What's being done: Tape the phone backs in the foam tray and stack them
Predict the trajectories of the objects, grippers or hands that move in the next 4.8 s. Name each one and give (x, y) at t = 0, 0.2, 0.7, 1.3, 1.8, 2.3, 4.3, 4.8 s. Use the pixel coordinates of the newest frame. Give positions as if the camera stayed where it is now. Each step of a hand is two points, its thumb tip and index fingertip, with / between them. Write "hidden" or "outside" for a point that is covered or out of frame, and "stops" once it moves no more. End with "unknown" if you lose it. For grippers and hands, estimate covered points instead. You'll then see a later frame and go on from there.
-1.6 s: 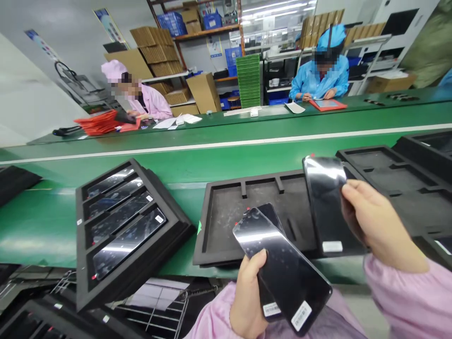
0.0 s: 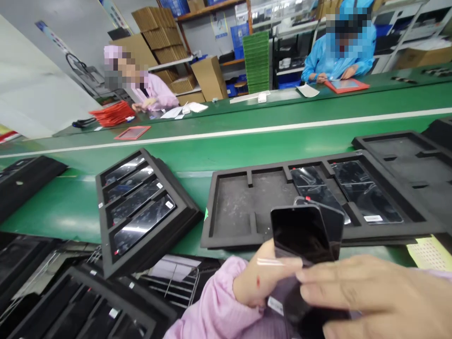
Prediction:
black smartphone: (304, 259) (309, 280) (294, 259) (282, 194) (274, 200) stops
black smartphone: (326, 235) (293, 255) (282, 244) (245, 247) (295, 267) (288, 259) hidden (229, 205)
left hand: (311, 263)/(314, 251) (290, 229)/(304, 226) (277, 232)/(282, 226) (244, 252)/(240, 238) (289, 300)/(297, 265) (280, 280)/(282, 263) unknown
right hand: outside/(323, 330) (327, 270)/(303, 275) (323, 217)/(317, 225) (287, 199)/(298, 207) (291, 211)/(285, 215) (311, 297)/(307, 267) outside unknown

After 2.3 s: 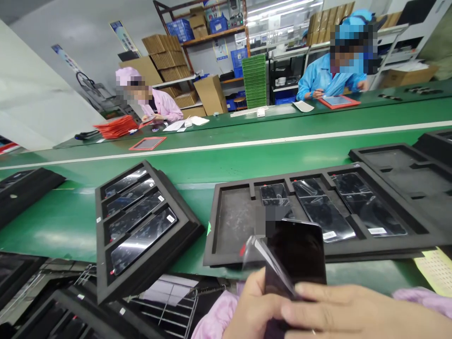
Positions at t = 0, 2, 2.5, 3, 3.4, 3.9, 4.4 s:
black smartphone: (277, 202) (277, 202) (277, 202) (277, 202) (277, 202) (277, 202) (279, 216)
black smartphone: (295, 273) hidden (232, 217) (232, 217) (235, 218) (234, 220) (237, 214)
black smartphone: (367, 203) (367, 203) (367, 203) (367, 203) (359, 209) (362, 204) (358, 205)
right hand: (325, 315)/(317, 282) outside unknown

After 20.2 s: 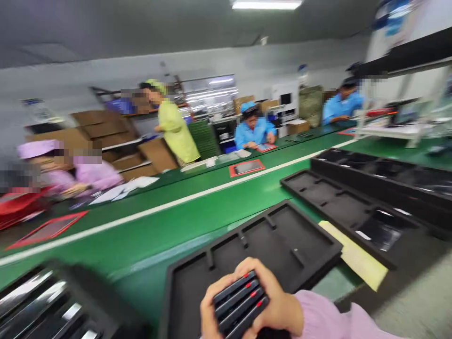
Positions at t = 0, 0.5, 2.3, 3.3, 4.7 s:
stack of four smartphones: (240, 305) (251, 326) (232, 323) (234, 281) (230, 272)
left hand: (253, 330)/(227, 287) outside/(232, 305) outside/(217, 291) (215, 229)/(226, 235) (215, 227)/(222, 233)
right hand: outside/(237, 281) (253, 330)/(247, 297) (232, 336)/(228, 287) (225, 247)/(223, 243) (236, 276)/(227, 286)

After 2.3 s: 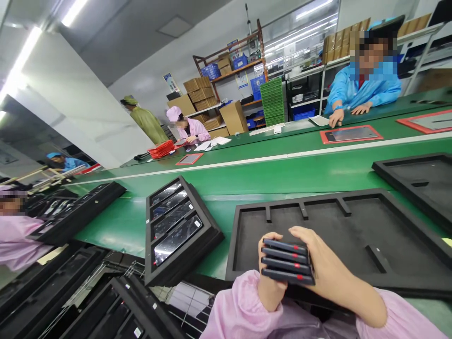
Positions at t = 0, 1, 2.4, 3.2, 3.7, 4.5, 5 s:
stack of four smartphones: (287, 263) (290, 237) (290, 228) (303, 271) (307, 278) stops
left hand: (281, 275)/(276, 236) (280, 190)/(288, 199) (282, 188)/(286, 195) (302, 273)/(289, 253) (299, 274)/(291, 259) (297, 273)/(292, 262) (296, 275)/(289, 258)
right hand: (286, 270)/(288, 238) (287, 208)/(283, 204) (296, 234)/(286, 237) (308, 296)/(303, 259) (314, 315)/(306, 269) (313, 322)/(307, 273) (308, 314)/(303, 269)

